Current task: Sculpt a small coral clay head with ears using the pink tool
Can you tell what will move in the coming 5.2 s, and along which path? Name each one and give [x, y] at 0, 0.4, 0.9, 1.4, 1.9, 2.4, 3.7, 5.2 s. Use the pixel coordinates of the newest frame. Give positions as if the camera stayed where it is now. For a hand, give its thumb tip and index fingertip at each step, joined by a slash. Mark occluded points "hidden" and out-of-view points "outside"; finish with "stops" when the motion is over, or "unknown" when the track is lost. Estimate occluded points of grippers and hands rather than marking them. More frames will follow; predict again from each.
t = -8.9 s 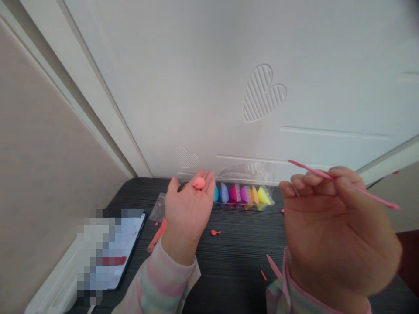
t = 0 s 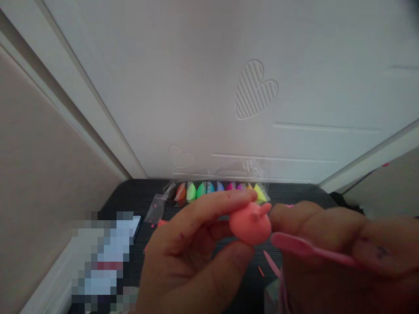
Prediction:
coral clay head with ears: [250, 224] [248, 224] [251, 225] [244, 222] [242, 228] [248, 230] [241, 219] [238, 223]
pink spatula sculpting tool: hidden hidden hidden hidden hidden [334, 231] [328, 225] [333, 229]
left hand: [256, 241]/[248, 198] [268, 249]/[254, 202] [269, 245]/[260, 205] [261, 241]/[251, 201] [255, 242]/[249, 202] [261, 248]/[258, 207] [241, 221]/[250, 199] [234, 221]/[245, 199]

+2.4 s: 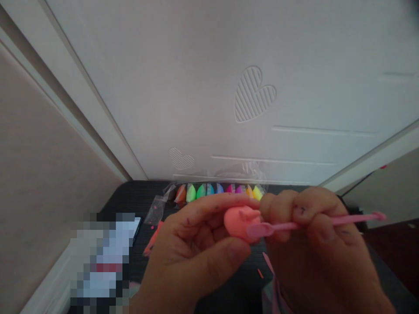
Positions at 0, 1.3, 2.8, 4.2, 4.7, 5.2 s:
coral clay head with ears: [241, 223] [235, 214] [233, 218] [236, 226] [236, 221] [235, 215]
pink spatula sculpting tool: [316, 223] [312, 219] [316, 221] [289, 217] stops
left hand: [252, 240]/[250, 203] [236, 216]/[244, 196] [229, 217]/[239, 196] [241, 226]/[241, 203] [244, 231]/[238, 204] [237, 226]/[237, 199]
right hand: [320, 217]/[317, 224] [299, 212]/[303, 209] [320, 208]/[318, 231] [282, 220]/[294, 223] [277, 223]/[292, 224] [266, 219]/[283, 221]

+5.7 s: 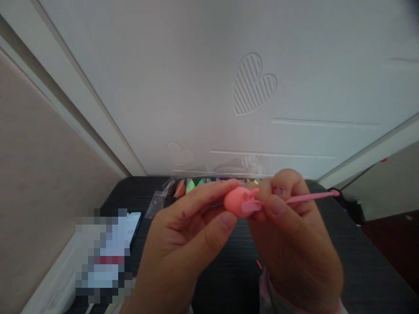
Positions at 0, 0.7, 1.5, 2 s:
pink spatula sculpting tool: [290, 200] [294, 200] [281, 198] [282, 193]
left hand: [235, 209]/[238, 186] [236, 208]/[238, 185] [229, 198]/[235, 181] [226, 198]/[234, 184]
right hand: [272, 201]/[287, 206] [274, 201]/[287, 202] [277, 196]/[281, 202] [281, 191]/[282, 197]

